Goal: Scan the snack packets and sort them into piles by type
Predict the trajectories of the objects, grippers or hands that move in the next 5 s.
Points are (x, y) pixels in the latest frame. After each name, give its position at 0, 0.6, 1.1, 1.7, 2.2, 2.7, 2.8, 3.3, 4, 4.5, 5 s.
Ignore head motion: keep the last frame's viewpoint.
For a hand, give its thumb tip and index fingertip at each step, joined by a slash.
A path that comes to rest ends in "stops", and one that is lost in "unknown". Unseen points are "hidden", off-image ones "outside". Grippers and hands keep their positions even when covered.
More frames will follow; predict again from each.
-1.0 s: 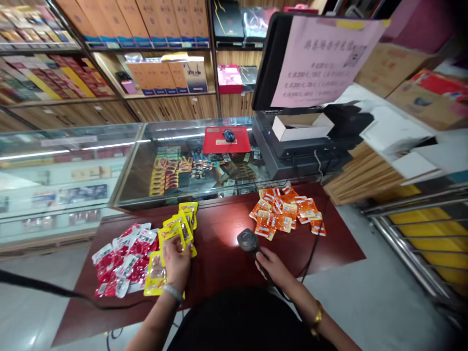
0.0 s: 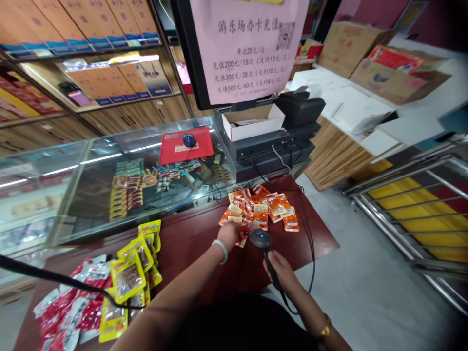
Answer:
handheld barcode scanner: (260, 240) (221, 245) (223, 247) (240, 239) (214, 247) (211, 242) (214, 241) (237, 235) (205, 250) (214, 257) (246, 246)
orange snack packet: (244, 233) (211, 242) (179, 243) (177, 237) stops
orange snack packet: hidden hidden hidden (233, 227) (208, 242) (177, 252) (181, 249) stops
orange snack packet: hidden hidden hidden hidden hidden hidden (229, 215) (229, 215) (199, 249) (174, 267) (174, 275)
left hand: (239, 232)/(241, 231) (211, 249)/(210, 252) (178, 248)/(173, 250) (232, 238)/(229, 232) (215, 253)/(210, 249) (177, 260)/(170, 257) (177, 257)/(169, 249) (230, 222)/(223, 214) (200, 259)/(199, 263) (175, 268)/(168, 258) (235, 236)/(236, 231)
right hand: (269, 251)/(266, 258) (229, 256)/(231, 262) (231, 256)/(234, 261) (249, 249)/(250, 256) (223, 255)/(223, 258) (220, 251)/(221, 256) (223, 248)/(225, 254) (244, 243)/(243, 249) (215, 257)/(217, 262) (224, 266)/(225, 270) (255, 256)/(255, 263)

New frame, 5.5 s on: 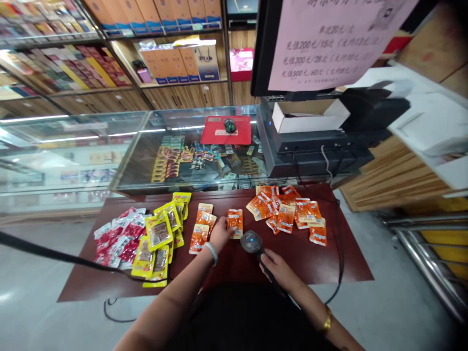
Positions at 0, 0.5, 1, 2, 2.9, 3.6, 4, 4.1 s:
handheld barcode scanner: (252, 243) (224, 250) (246, 236) (239, 231) (256, 237) (256, 238) (225, 241) (223, 243)
orange snack packet: (235, 223) (197, 233) (191, 232) (191, 232) (191, 232) (191, 232) hidden hidden
orange snack packet: hidden hidden (257, 207) (227, 211) (196, 224) (196, 224) hidden hidden
orange snack packet: hidden hidden hidden (261, 211) (261, 211) (246, 213) (214, 219) (206, 220)
left hand: (235, 228)/(231, 223) (199, 238)/(194, 235) (224, 219)/(221, 212) (223, 216)/(219, 215) (249, 214)/(248, 209) (245, 215)/(243, 215) (211, 222)/(208, 222) (205, 223)/(201, 223)
right hand: (261, 254)/(258, 260) (234, 260)/(233, 263) (255, 247)/(252, 251) (247, 241)/(245, 247) (265, 249)/(260, 252) (265, 249)/(260, 254) (234, 253)/(233, 258) (231, 255)/(230, 257)

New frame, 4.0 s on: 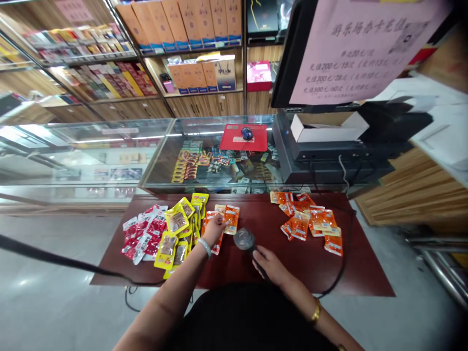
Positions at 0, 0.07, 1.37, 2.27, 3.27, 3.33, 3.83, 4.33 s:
handheld barcode scanner: (244, 240) (242, 241) (312, 243) (265, 238) (304, 246) (304, 245) (266, 236) (232, 242)
orange snack packet: (231, 219) (224, 219) (207, 216) stops
orange snack packet: hidden (299, 227) (307, 219) (255, 230) (206, 240) (206, 240) (206, 240) hidden
orange snack packet: hidden hidden hidden (299, 231) (302, 225) (303, 224) (256, 227) hidden
left hand: (229, 222)/(225, 222) (222, 222)/(219, 222) (299, 227)/(292, 217) (253, 238)/(252, 235) (290, 232)/(288, 222) (290, 231)/(288, 223) (255, 242)/(250, 236) unknown
right hand: (254, 251)/(251, 257) (251, 252)/(248, 256) (324, 257)/(317, 266) (276, 250)/(272, 254) (314, 259)/(307, 268) (315, 259)/(309, 267) (277, 248)/(274, 255) (241, 252)/(238, 254)

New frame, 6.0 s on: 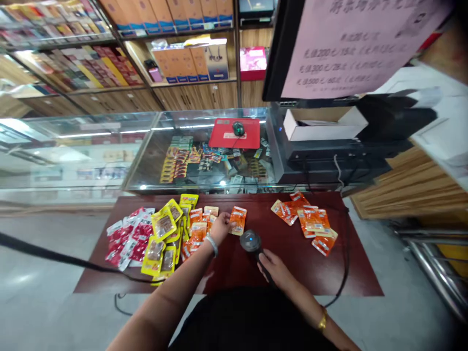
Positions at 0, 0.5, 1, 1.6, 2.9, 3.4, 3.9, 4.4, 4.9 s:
handheld barcode scanner: (251, 242) (211, 247) (225, 243) (279, 240) (219, 238) (266, 234) (294, 236) (283, 235) (255, 234)
orange snack packet: (238, 220) (198, 228) (190, 221) (203, 221) hidden hidden hidden hidden hidden
orange snack packet: (283, 212) (283, 212) (283, 212) (284, 211) (198, 232) (193, 228) stops
orange snack packet: hidden hidden hidden hidden (285, 200) (285, 200) (279, 208) (274, 216) (244, 229)
left hand: (235, 224)/(232, 219) (201, 232)/(197, 228) (201, 225)/(196, 218) (278, 212)/(280, 199) (194, 231)/(191, 231) (256, 212)/(257, 206) unknown
right hand: (259, 254)/(256, 257) (219, 257)/(220, 260) (234, 255)/(233, 258) (288, 252)/(284, 260) (226, 250)/(227, 253) (275, 247)/(274, 255) (302, 248)/(297, 256) (292, 249)/(288, 257) (264, 246)/(261, 252)

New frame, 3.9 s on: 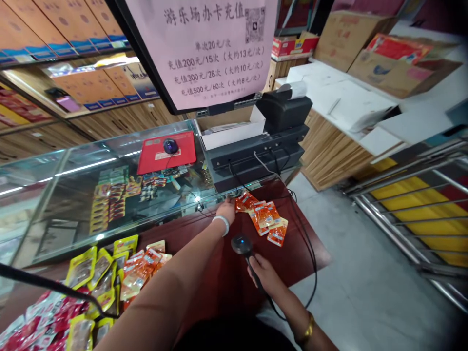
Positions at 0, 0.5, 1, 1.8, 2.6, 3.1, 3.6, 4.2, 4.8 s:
handheld barcode scanner: (242, 246) (233, 249) (199, 263) (198, 265) (257, 250) (239, 251) (192, 276) (176, 294) (236, 254)
orange snack packet: (231, 218) (227, 228) (195, 257) (127, 280) hidden hidden hidden hidden hidden
orange snack packet: hidden hidden (253, 224) (253, 224) (268, 211) (225, 232) (180, 272) (141, 283) (141, 276)
right hand: (249, 257)/(250, 265) (240, 262)/(243, 270) (205, 275)/(211, 279) (206, 277)/(213, 284) (264, 262)/(260, 268) (245, 263)/(245, 270) (199, 289)/(204, 292) (182, 306)/(189, 303) (243, 267)/(244, 273)

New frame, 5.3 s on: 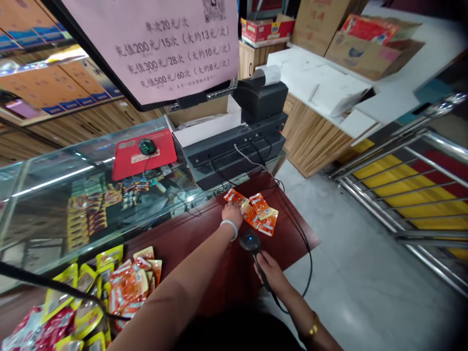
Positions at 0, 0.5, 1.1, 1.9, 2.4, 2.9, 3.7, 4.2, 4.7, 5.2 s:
handheld barcode scanner: (250, 242) (236, 250) (234, 257) (170, 292) (208, 255) (246, 235) (165, 288) (149, 308) (204, 257) (263, 238)
orange snack packet: (251, 214) (249, 216) (230, 226) (176, 261) (130, 290) hidden hidden hidden hidden hidden
orange snack packet: (235, 198) (235, 198) (235, 198) (235, 198) (235, 198) (239, 202) (172, 273) (123, 290) (119, 292) (119, 292)
left hand: (244, 215)/(238, 209) (238, 215)/(238, 211) (220, 220)/(221, 224) unknown
right hand: (256, 254)/(255, 260) (242, 261)/(244, 267) (241, 270)/(242, 273) (177, 306)/(186, 304) (216, 267)/(221, 272) (252, 246)/(252, 253) (171, 301)/(181, 298) (155, 323)/(168, 316) (211, 271)/(218, 277) (271, 250)/(266, 255)

